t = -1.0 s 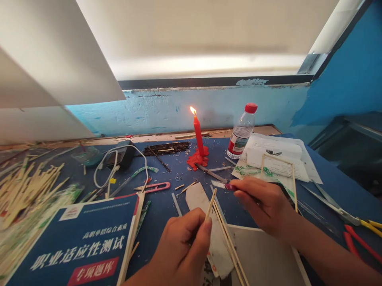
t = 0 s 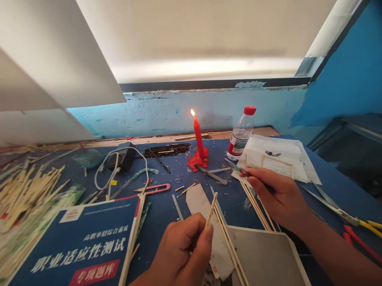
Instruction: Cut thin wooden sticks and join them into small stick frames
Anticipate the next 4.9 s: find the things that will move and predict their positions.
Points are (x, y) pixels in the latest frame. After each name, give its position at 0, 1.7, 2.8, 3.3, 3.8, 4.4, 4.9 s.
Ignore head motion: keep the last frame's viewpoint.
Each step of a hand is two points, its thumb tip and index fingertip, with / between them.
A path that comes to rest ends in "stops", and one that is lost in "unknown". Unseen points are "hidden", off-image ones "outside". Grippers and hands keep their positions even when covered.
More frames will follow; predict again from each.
short wooden stick: (210, 213) (208, 199) (219, 199) (220, 195) (211, 202) (214, 201) (210, 202)
pink and black craft knife: (246, 173) hidden hidden hidden hidden hidden (221, 192)
grey sandpaper strip: (215, 234) (215, 234) (209, 232) (200, 221) (217, 235) (210, 233) (205, 234)
left hand: (214, 226)/(203, 264) (214, 210)/(221, 223) (191, 204)/(189, 193) (186, 184)/(183, 182) (202, 192)/(198, 193) (195, 192)/(197, 196) (191, 191)/(192, 195)
right hand: (248, 182)/(240, 176) (221, 203)/(217, 199) (221, 205)/(220, 214) (222, 199)/(213, 204) (219, 206)/(218, 208) (221, 204)/(224, 208) (227, 202)/(218, 204)

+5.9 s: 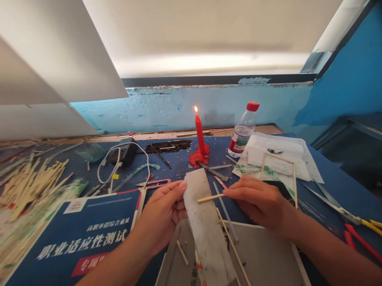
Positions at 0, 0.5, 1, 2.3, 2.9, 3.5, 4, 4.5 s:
short wooden stick: (215, 197) (203, 205) (215, 195) (206, 202) (212, 197) (202, 204) (213, 197) (216, 193)
right hand: (234, 200)/(218, 199) (234, 203)/(217, 203) (235, 201)/(219, 200) (232, 203)/(220, 207) (232, 202)/(224, 204) (230, 203)/(218, 206) (233, 202)/(221, 202) (232, 197)/(226, 198)

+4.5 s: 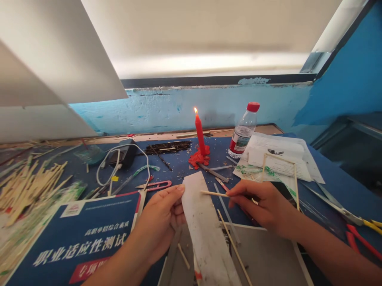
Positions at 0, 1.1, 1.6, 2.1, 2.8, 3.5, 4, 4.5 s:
short wooden stick: (218, 195) (212, 203) (209, 207) (207, 214) (211, 198) (209, 204) stops
left hand: (191, 189)/(190, 199) (197, 191)/(201, 195) (200, 192)/(204, 195) unknown
right hand: (234, 199)/(228, 200) (235, 204)/(221, 206) (236, 207)/(221, 209) (236, 211)/(221, 214) (226, 206)/(221, 207) (283, 211)/(298, 212) (277, 210)/(297, 215) (297, 218)/(297, 208)

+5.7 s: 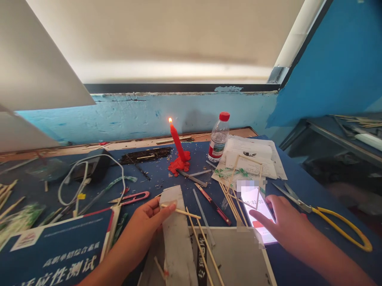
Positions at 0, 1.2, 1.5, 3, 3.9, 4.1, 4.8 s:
short wooden stick: (181, 211) (185, 211) (184, 211) (183, 214) (190, 203) (186, 204) (182, 212)
grey sandpaper strip: (178, 237) (179, 227) (180, 232) (185, 234) (185, 234) (182, 235) (186, 236)
left hand: (180, 203)/(179, 198) (182, 203)/(181, 199) (181, 205)/(180, 201) (181, 215)/(184, 197) (184, 218)/(188, 199) (181, 214)/(186, 198) (187, 220)/(192, 208)
right hand: (253, 209)/(265, 213) (246, 206)/(253, 180) (236, 191)/(244, 179) (203, 212)/(206, 222) (201, 210)/(195, 207) (204, 213)/(187, 206) (204, 220)/(184, 215)

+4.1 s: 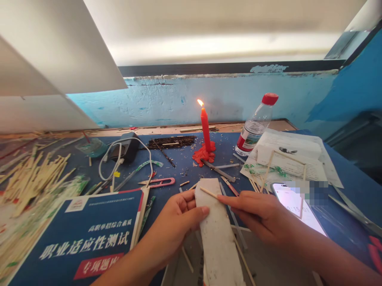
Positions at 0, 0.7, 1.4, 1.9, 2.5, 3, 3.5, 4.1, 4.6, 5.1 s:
short wooden stick: (217, 198) (214, 206) (221, 203) (218, 209) (215, 202) (218, 199) (220, 200) (214, 205) (217, 200) (216, 205)
grey sandpaper strip: (217, 233) (224, 237) (215, 234) (222, 238) (215, 229) (212, 230) (216, 234) (218, 237) (212, 234) (214, 236)
left hand: (216, 210)/(218, 192) (225, 218)/(227, 204) (221, 212)/(224, 198) (223, 218)/(226, 200) (214, 207)/(217, 194) (212, 205)/(215, 191) (219, 211)/(221, 193) (221, 216)/(225, 201) (215, 209)/(220, 195) (219, 214)/(223, 201)
right hand: (238, 211)/(219, 200) (241, 220)/(217, 210) (243, 216)/(222, 208) (251, 217)/(226, 213) (240, 209)/(224, 206) (241, 210)/(225, 205) (245, 212)/(225, 206) (237, 208)/(224, 210) (235, 204)/(225, 201) (241, 215)/(225, 210)

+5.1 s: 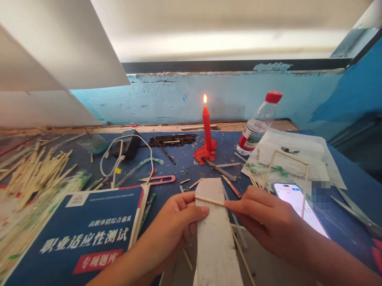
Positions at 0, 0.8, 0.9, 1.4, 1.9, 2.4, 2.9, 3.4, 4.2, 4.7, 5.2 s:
short wooden stick: (217, 203) (227, 188) (222, 196) (206, 199) (196, 207) (204, 199) (213, 203) (230, 201) (326, 172) (297, 171) (296, 166)
grey sandpaper strip: (215, 233) (195, 192) (196, 185) stops
rectangular stick frame: (288, 183) (288, 183) (288, 183) (288, 183) (287, 184) (278, 172) (284, 175) (293, 183) (335, 211) (317, 204) (310, 201)
left hand: (220, 211)/(224, 199) (188, 182)/(178, 157) (191, 184)/(186, 162) (208, 193)/(204, 185) (209, 190)/(208, 200) (211, 196)/(211, 199) (217, 204)/(215, 199) (232, 203)/(232, 201) (288, 177)/(329, 177) (285, 183)/(300, 170) (271, 179)/(288, 173)
right hand: (242, 213)/(226, 208) (239, 195)/(234, 193) (234, 199)/(232, 202) (227, 249)/(212, 217) (279, 169)/(276, 162) (298, 163)/(298, 148) (303, 151)/(302, 142) (325, 162)/(312, 147) (360, 183)/(351, 168) (338, 178)/(336, 168) (349, 168)/(339, 160)

